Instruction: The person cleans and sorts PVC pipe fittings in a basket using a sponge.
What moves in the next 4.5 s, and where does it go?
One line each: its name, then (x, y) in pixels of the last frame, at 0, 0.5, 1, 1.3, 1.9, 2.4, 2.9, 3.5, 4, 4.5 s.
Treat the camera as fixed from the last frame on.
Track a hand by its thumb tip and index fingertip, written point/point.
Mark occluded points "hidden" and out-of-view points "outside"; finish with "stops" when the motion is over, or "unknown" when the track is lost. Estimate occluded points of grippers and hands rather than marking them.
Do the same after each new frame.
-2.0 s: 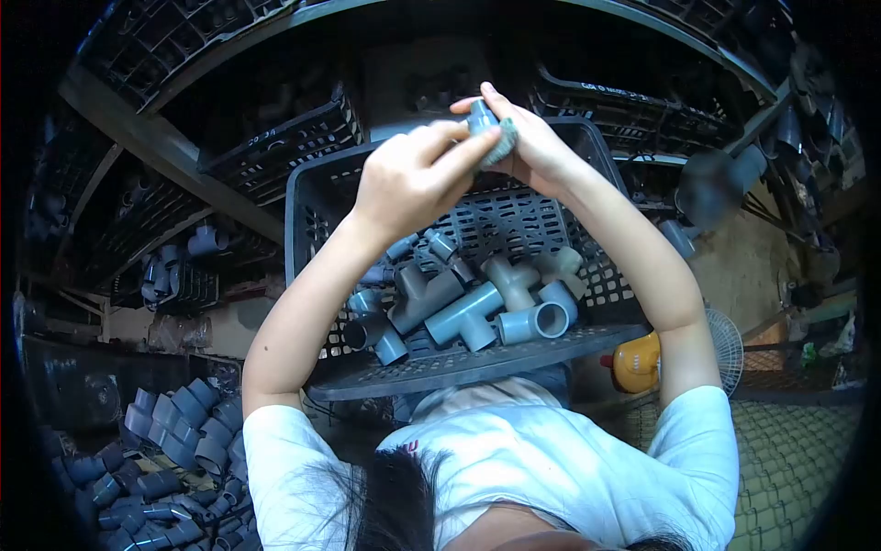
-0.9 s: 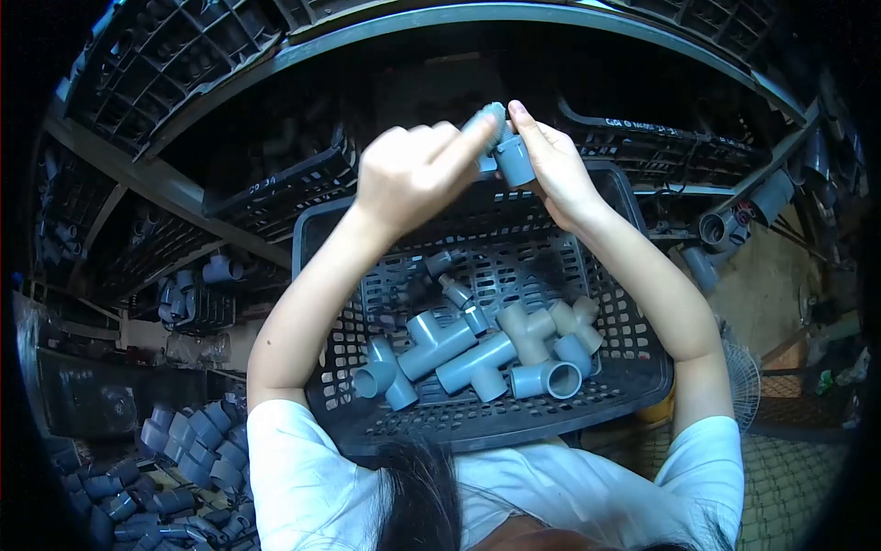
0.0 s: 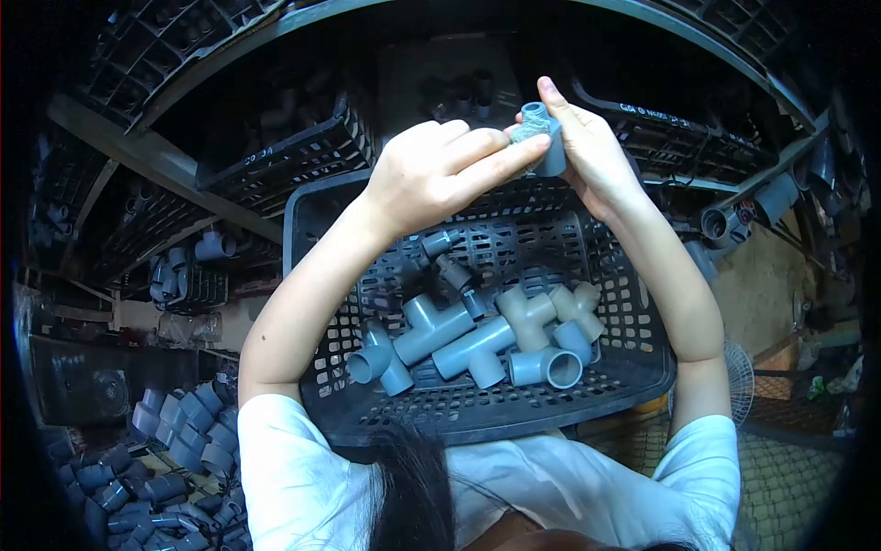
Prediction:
green scouring sponge: (529, 131) (507, 124) (506, 120) (506, 116) (514, 123) (526, 132) (548, 168) (535, 174) (523, 147) (518, 145)
grey threaded PVC adapter: (545, 141) (532, 138) (533, 139) (526, 148) (542, 152) (547, 145) (533, 141) (515, 143) (526, 130) (507, 127)
left hand: (499, 163)/(541, 145) (482, 147)/(521, 120) (479, 149)/(517, 123) (474, 149)/(517, 123) (486, 158)/(530, 129) (506, 162)/(543, 133) (509, 191)/(562, 181) (506, 186)/(544, 179) (497, 170)/(529, 150) (491, 170)/(528, 147)
right hand: (543, 87)/(519, 123) (526, 97)/(499, 128) (538, 98)/(509, 127) (527, 99)/(501, 133) (534, 101)/(512, 127) (540, 95)/(515, 117) (539, 96)/(512, 126) (518, 100)/(496, 137) (535, 96)/(508, 117) (520, 101)/(502, 130)

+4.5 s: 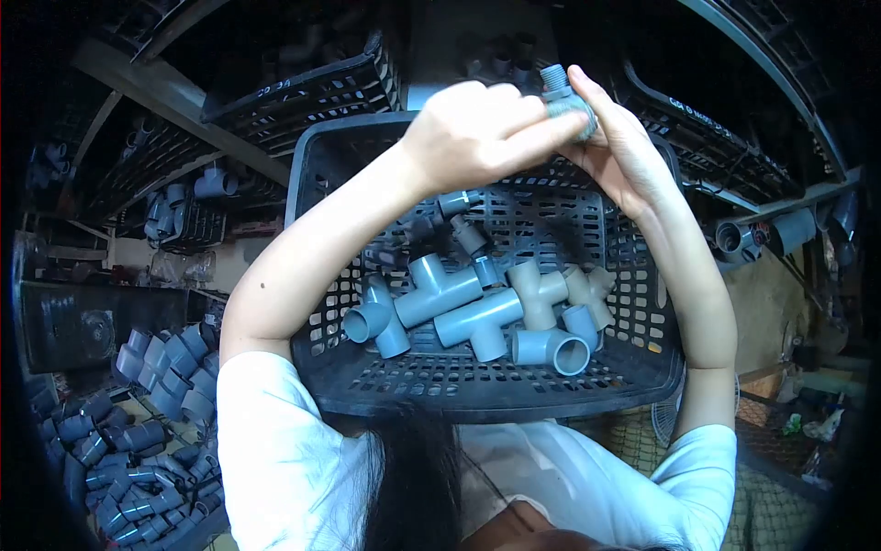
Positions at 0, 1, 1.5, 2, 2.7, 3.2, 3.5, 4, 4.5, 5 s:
green scouring sponge: (573, 114) (573, 116) (567, 103) outside outside (458, 2) (459, 6) (427, 44) (415, 8) (521, 31)
grey threaded PVC adapter: (562, 94) (557, 99) (587, 125) (544, 53) (496, 69) (497, 71) (491, 76) (480, 69) (480, 69) hidden
grey threaded PVC adapter: (468, 236) (468, 236) (468, 236) (468, 236) (468, 236) (468, 236) (468, 236) (468, 233) (470, 177) (535, 60)
left hand: (537, 135)/(585, 119) (540, 147)/(591, 132) (533, 105)/(571, 71) outside outside (462, 11)/outside (462, 14)/outside outside outside (499, 74)/(548, 47)
right hand: (584, 69)/(554, 95) (576, 68)/(542, 104) (589, 74)/(553, 88) (517, 54)/(535, 53) (485, 81)/(484, 63) (482, 82)/(479, 64) (484, 84)/(480, 69) (433, 176)/(455, 170) (471, 183)/(446, 141) (553, 42)/(530, 23)

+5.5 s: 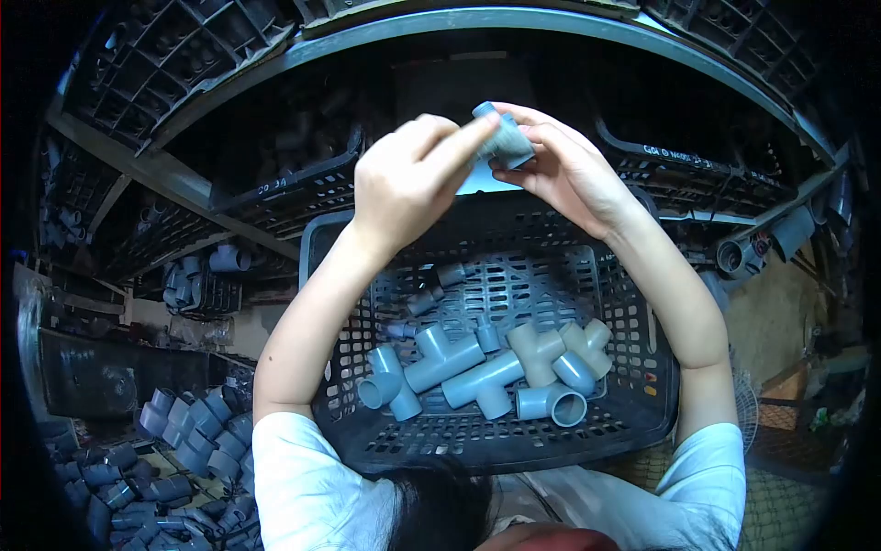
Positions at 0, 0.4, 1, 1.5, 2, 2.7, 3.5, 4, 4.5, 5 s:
green scouring sponge: (505, 139) (481, 138) (470, 140) (490, 130) (495, 137) (492, 137) (517, 160) (516, 165) (490, 149) (517, 183)
grey threaded PVC adapter: (504, 136) (508, 144) (509, 147) (513, 158) (522, 156) (529, 137) (511, 139) (507, 141) (516, 157) (514, 144)
left hand: (458, 155)/(497, 116) (463, 170)/(489, 125) (453, 156)/(471, 111) (458, 155)/(479, 108) (468, 163)/(491, 120) (470, 166)/(490, 120) (480, 178)/(511, 139) (482, 193)/(522, 159) (462, 169)/(487, 134) (490, 199)/(513, 176)
right hand: (522, 123)/(490, 111) (520, 125)/(488, 120) (493, 173)/(496, 87) (516, 140)/(495, 114) (515, 131)/(495, 135) (530, 108)/(504, 135) (527, 124)/(499, 142) (516, 115)/(490, 148) (516, 121)/(488, 145) (528, 116)/(497, 136)

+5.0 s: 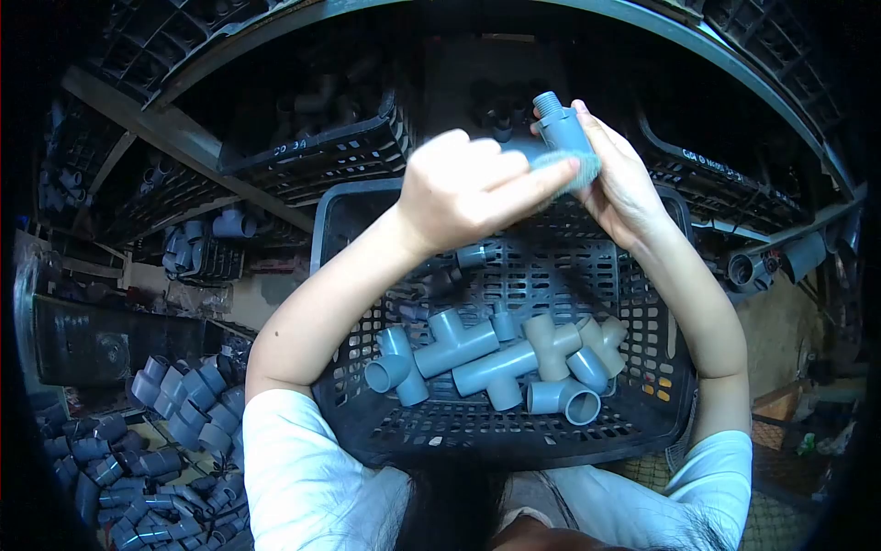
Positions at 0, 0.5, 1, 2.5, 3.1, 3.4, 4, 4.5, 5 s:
green scouring sponge: (570, 169) (551, 141) (562, 156) (453, 72) (465, 105) (461, 299) hidden hidden hidden
grey threaded PVC adapter: (560, 128) (540, 132) (542, 143) (523, 134) (515, 136) stops
grey threaded PVC adapter: (474, 256) (474, 256) (474, 256) (474, 256) (474, 256) (510, 276) hidden hidden hidden
left hand: (537, 182)/(569, 161) (522, 159)/(551, 122) (543, 186)/(583, 167) (467, 79)/(462, 53) (471, 111)/(466, 81) (488, 290)/(486, 281) (473, 258)/(480, 247) (473, 263)/(477, 249) (468, 264)/(467, 257)
right hand: (583, 101)/(546, 118) (571, 115)/(530, 136) (571, 111)/(529, 131) (527, 137)/(513, 123) (530, 178)/(558, 167) (713, 513)/(769, 516) unknown

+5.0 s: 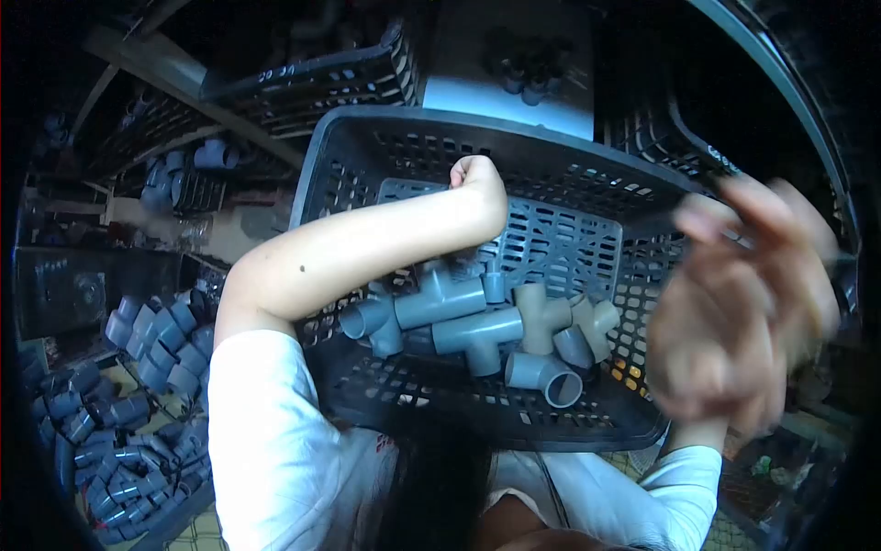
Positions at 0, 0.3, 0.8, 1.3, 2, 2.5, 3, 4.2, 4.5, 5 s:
green scouring sponge: hidden hidden (559, 123) (608, 119) (600, 123) (631, 120) (605, 95) (632, 180) (623, 161) (619, 126)
grey threaded PVC adapter: hidden hidden (585, 149) (586, 140) (599, 143) (619, 155) (672, 139) (618, 134) (608, 129) (613, 146)
left hand: (463, 218)/(463, 210) (477, 234)/(477, 213) (574, 140)/(567, 112) (566, 135)/(623, 112) (589, 135)/(627, 101) (573, 132)/(644, 110) (545, 111)/(620, 96) (583, 177)/(637, 155) (581, 178)/(641, 176) (567, 134)/(629, 119)
right hand: (773, 295)/(729, 166) (669, 138)/(611, 125) (637, 133)/(574, 125) (629, 130)/(600, 104) (599, 165)/(634, 97) (663, 128)/(623, 111) (713, 124)/(653, 95) (669, 115)/(608, 122) (654, 119)/(601, 126) (656, 125)/(608, 120)

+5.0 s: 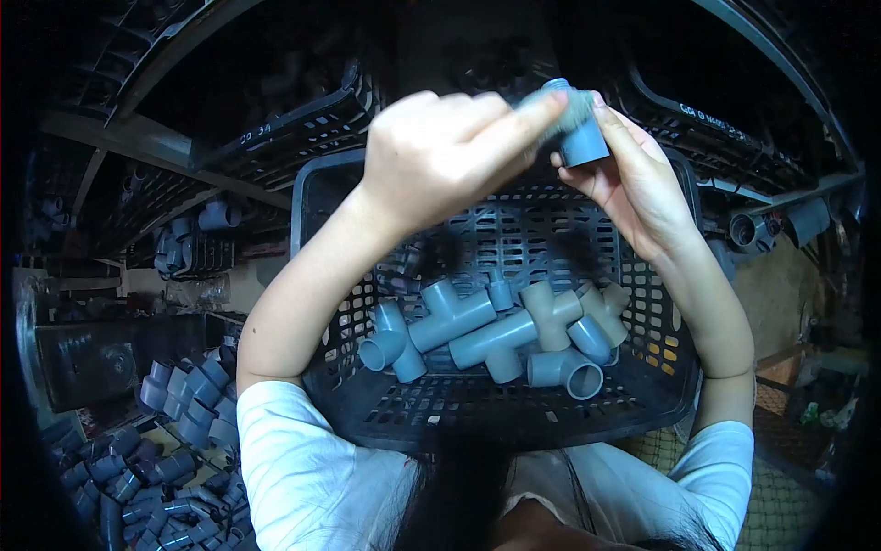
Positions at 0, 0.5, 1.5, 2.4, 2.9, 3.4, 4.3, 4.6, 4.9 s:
green scouring sponge: (562, 110) (586, 150) (554, 108) (546, 114) (569, 148) (375, 25) hidden hidden hidden
grey threaded PVC adapter: (578, 129) (570, 116) (567, 113) (558, 121) (554, 116) (555, 72) hidden hidden hidden
left hand: (517, 133)/(566, 101) (537, 166)/(593, 143) (499, 131)/(550, 95) (504, 139)/(546, 107) (526, 168)/(582, 150) outside (412, 12)/outside unknown
right hand: (602, 98)/(555, 107) (599, 97)/(557, 111) (595, 92)/(555, 87) (583, 100)/(545, 93) (594, 100)/(556, 113) (542, 72)/(551, 47) (492, 75)/(508, 72) unknown

